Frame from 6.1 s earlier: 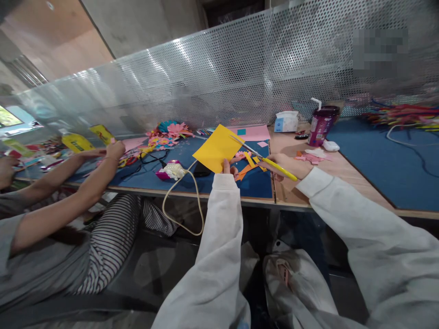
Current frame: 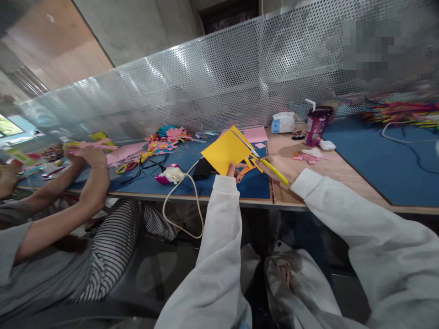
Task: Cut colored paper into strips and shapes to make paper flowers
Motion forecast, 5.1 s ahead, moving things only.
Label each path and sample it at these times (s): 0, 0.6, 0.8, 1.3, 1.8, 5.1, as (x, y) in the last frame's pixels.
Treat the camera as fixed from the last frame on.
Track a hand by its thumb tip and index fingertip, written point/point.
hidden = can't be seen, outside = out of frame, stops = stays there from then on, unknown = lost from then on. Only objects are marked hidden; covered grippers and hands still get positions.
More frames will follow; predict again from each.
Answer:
yellow-handled scissors: (260, 158) (258, 158) (258, 158) (266, 151) (271, 146) (256, 163)
right hand: (258, 164)/(262, 172) (250, 163)/(261, 171) (251, 162)/(262, 171) (258, 155)/(267, 166) (259, 148)/(268, 158) (249, 168)/(260, 175)

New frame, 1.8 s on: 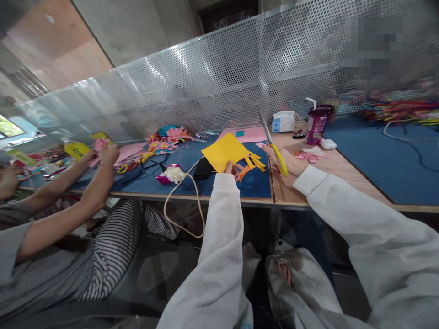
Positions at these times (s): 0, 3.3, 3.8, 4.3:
yellow-handled scissors: (272, 145) (257, 163) stops
right hand: (260, 147)/(269, 157) (250, 167)/(261, 174) stops

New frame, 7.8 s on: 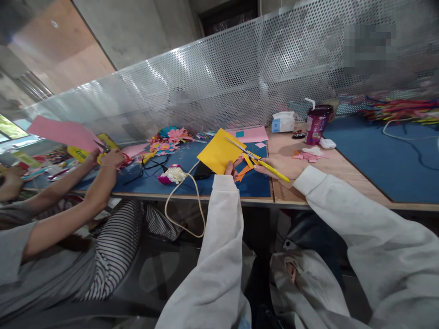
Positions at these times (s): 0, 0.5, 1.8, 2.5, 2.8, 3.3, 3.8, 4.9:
yellow paper sheet: (221, 152) (225, 151) (226, 151) (227, 152) (227, 152) (224, 151) (212, 155) (211, 155)
yellow-handled scissors: (257, 161) (258, 159) (257, 159) (257, 158) (257, 158) (264, 150) (261, 156) (256, 163)
right hand: (251, 169)/(259, 173) (250, 166)/(260, 170) (251, 165)/(261, 171) (248, 164)/(255, 166) (248, 161)/(257, 168) (253, 156)/(262, 163) (254, 162)/(263, 169) (251, 168)/(263, 175)

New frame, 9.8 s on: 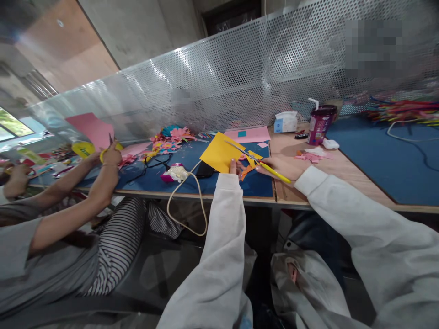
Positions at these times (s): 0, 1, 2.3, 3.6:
yellow-handled scissors: (258, 162) (259, 163) (257, 159) (268, 153)
left hand: (233, 155)/(239, 165) (233, 155)/(240, 165) (240, 155)/(246, 167) (243, 156)/(248, 163)
right hand: (254, 169)/(262, 172) (254, 167)/(263, 171) (251, 167)/(256, 168) (265, 157)/(273, 161)

